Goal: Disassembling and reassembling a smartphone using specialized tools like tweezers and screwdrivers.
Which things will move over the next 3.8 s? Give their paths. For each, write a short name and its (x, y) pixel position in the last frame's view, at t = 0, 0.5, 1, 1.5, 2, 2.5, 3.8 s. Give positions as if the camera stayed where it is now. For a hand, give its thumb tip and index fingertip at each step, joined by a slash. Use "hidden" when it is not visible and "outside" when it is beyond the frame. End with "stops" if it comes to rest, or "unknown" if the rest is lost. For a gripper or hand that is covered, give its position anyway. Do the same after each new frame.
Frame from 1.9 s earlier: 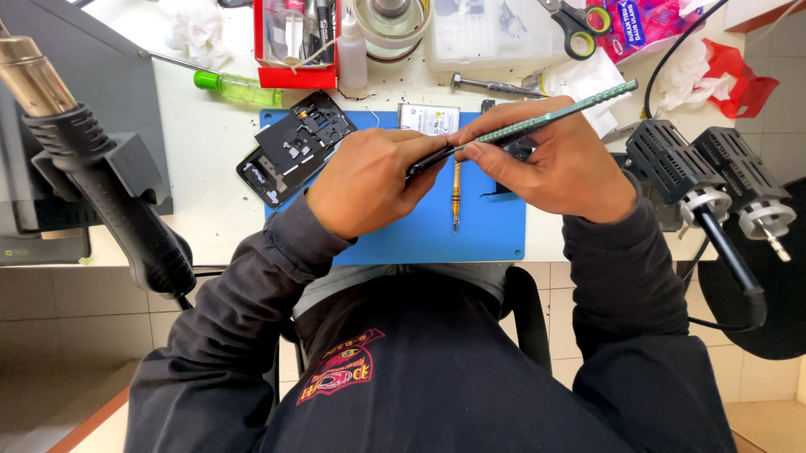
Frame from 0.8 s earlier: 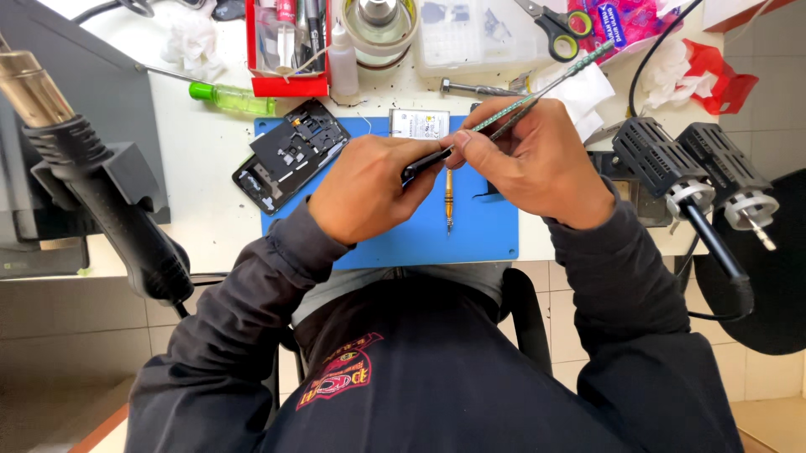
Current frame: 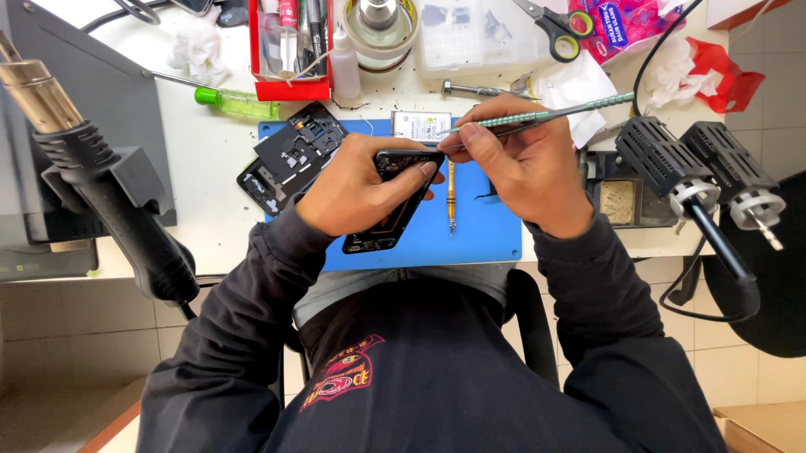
black smartphone body: (392, 201) (389, 199) (396, 195) (399, 195) (391, 188) (361, 177) (372, 194)
green metal tweezers: (535, 117) (530, 123) (522, 165) (508, 184) (502, 175) (494, 128) (458, 148)
left hand: (433, 166)/(441, 174) (429, 161)/(437, 170) (429, 152)/(450, 149) (426, 139)/(450, 140) (426, 140)/(447, 141) (410, 151)/(414, 141) (420, 182)/(420, 155)
right hand: (464, 128)/(458, 128) (456, 131)/(453, 129) (454, 140)/(450, 132) (452, 149)/(453, 137) (456, 147)/(457, 134) (454, 159)/(439, 155) (450, 181)/(442, 184)

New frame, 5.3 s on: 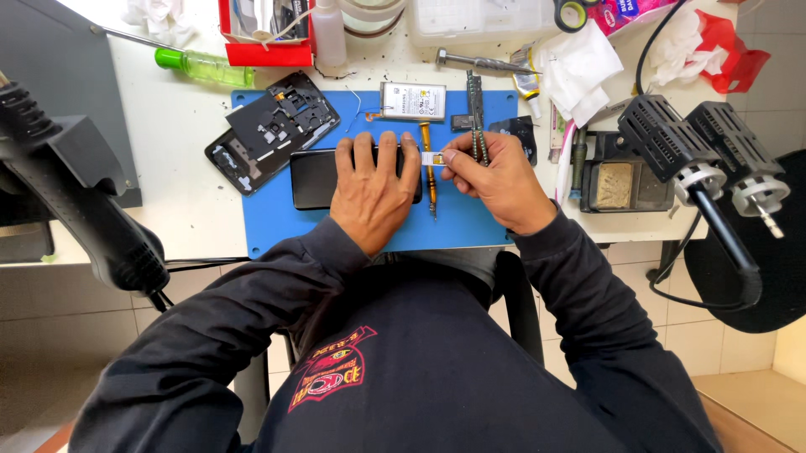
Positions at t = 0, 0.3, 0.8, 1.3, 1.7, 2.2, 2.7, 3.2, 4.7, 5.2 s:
black smartphone body: (355, 177) (356, 180) (352, 184) (361, 184) (360, 189) (362, 184) (373, 169) (377, 164) (392, 133) (374, 163)
green metal tweezers: (477, 122) (488, 101) (446, 64) (435, 76) (429, 72) (428, 71) (481, 12) outside (482, 95) (443, 124)
small SIM card tray: (432, 159) (442, 129) (424, 98) (422, 99) (415, 99) (410, 97) (448, 25) (452, 10) stops
left hand: (399, 161)/(407, 138) (399, 162)/(407, 138) (399, 166)/(403, 143) (406, 170)/(414, 141) (408, 171)/(414, 147) (413, 173)/(420, 151) (416, 150)/(427, 123) (418, 145)/(429, 120) (398, 138)/(413, 94) (360, 90)/(391, 84)
right hand: (446, 154)/(443, 157) (458, 126)/(453, 127) (433, 89)/(433, 98) (429, 86)/(462, 108) (417, 87)/(424, 105) (413, 88)/(412, 90) (463, 28)/(464, 27) (461, 8)/(467, 15) (471, 118)/(463, 105) (428, 142)/(430, 135)

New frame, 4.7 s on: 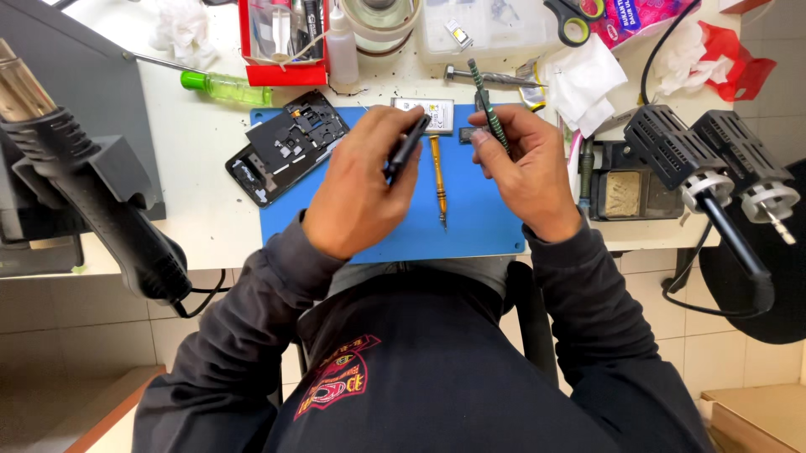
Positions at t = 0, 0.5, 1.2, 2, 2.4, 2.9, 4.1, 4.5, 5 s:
black smartphone body: (403, 148) (386, 177) (399, 185) (403, 185) (399, 178) (411, 170) (400, 148) (391, 147) (391, 139)
green metal tweezers: (489, 111) (451, 139) (438, 112) (442, 138) (436, 147) (443, 137) (418, 166) (410, 162) (420, 164)
blue-green phone motherboard: hidden (374, 155) (388, 156) (389, 158) (384, 155) (391, 151) (378, 144) (367, 142) (361, 137)
left hand: (409, 153)/(422, 111) (372, 109)/(402, 103) (357, 102)/(416, 114) (349, 101)/(410, 111) (342, 103)/(405, 103) (373, 138)/(374, 108) (357, 145)/(360, 109) (346, 142)/(351, 111) (331, 135)/(332, 100)
right hand: (479, 133)/(470, 120) (437, 156)/(439, 149) (419, 130)/(425, 132) (424, 150)/(421, 146) (422, 161)/(430, 161) (430, 155)/(434, 148) (398, 180)/(406, 168) (390, 190)/(399, 167) (407, 191)/(420, 178)

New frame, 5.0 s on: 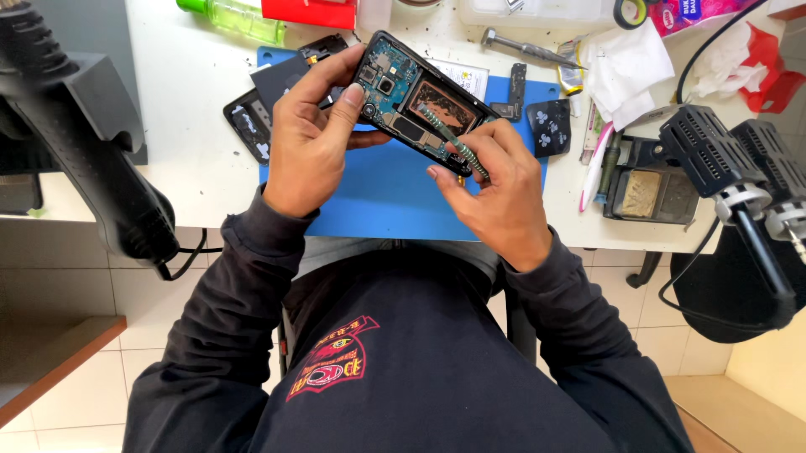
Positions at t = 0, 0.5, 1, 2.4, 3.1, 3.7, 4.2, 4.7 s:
black smartphone body: (426, 106) (430, 110) (422, 118) (415, 102) (425, 109) (430, 120) stops
green metal tweezers: (451, 138) (436, 140) (433, 140) (543, 157) (546, 149) (539, 166) stops
blue-green phone motherboard: (392, 98) (396, 105) (395, 112) (377, 100) (386, 116) (377, 111) (372, 123) (371, 124)
left hand: (360, 91)/(365, 49) (372, 105)/(373, 62) (370, 113)/(377, 74) (340, 96)/(339, 59) (391, 135)/(367, 84) (454, 160)/(446, 143) (457, 158)/(458, 143) (456, 160)/(457, 145)
right hand: (432, 167)/(449, 154) (423, 156)/(432, 132) (430, 157)/(428, 145) (487, 146)/(499, 136) (511, 140)/(509, 128) (501, 151)/(507, 140) (497, 151)/(507, 141) (491, 149)/(505, 141)

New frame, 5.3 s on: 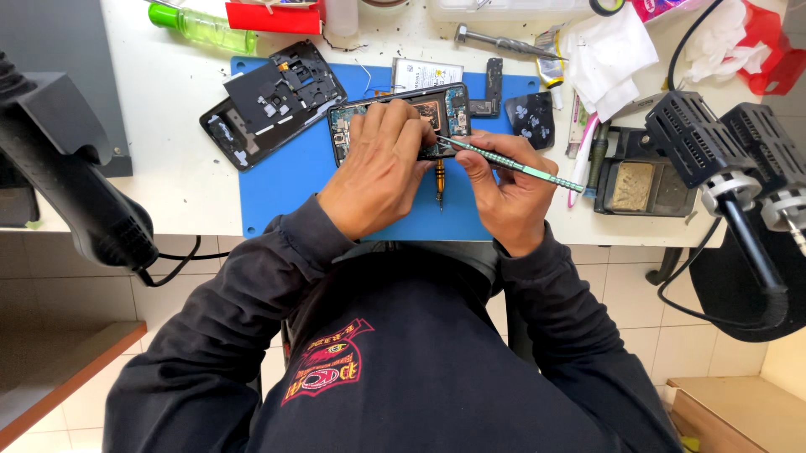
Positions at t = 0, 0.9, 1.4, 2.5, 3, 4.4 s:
left hand: (431, 165)/(427, 146) (426, 167)/(418, 147) (420, 167)/(415, 146) (421, 161)/(423, 144) (418, 165)/(419, 141) (414, 169)/(415, 147)
right hand: (463, 150)/(477, 144) (465, 149)/(472, 143) (461, 152)/(469, 143) (480, 144)/(482, 138) (476, 146)/(482, 139) (454, 158)/(469, 152)

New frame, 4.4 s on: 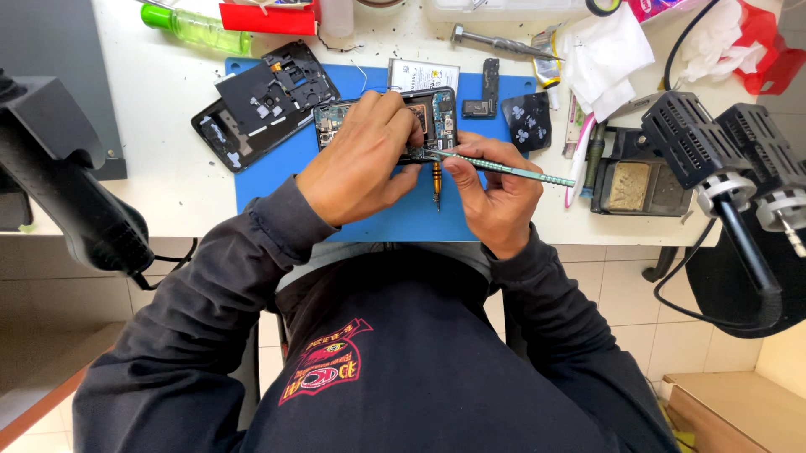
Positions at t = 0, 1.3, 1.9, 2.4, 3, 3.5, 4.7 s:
green metal tweezers: (499, 167) (500, 156) (500, 156) (501, 154) (507, 145) (510, 143) (344, 161)
blue-green phone motherboard: (331, 126) (328, 123) (327, 121) (327, 119) (354, 141) (349, 136) (270, 110)
left hand: (411, 170)/(412, 148) (416, 167)/(411, 146) (411, 156)/(406, 148) (408, 160)/(406, 145) (360, 153)/(345, 94) (352, 145)/(352, 119) (259, 101)/(263, 97)
right hand: (451, 159)/(467, 153) (460, 148)/(469, 146) (459, 147)/(468, 144) (461, 144)/(468, 139) (468, 138)/(474, 130) (476, 135)/(478, 131) (321, 169)/(332, 140)

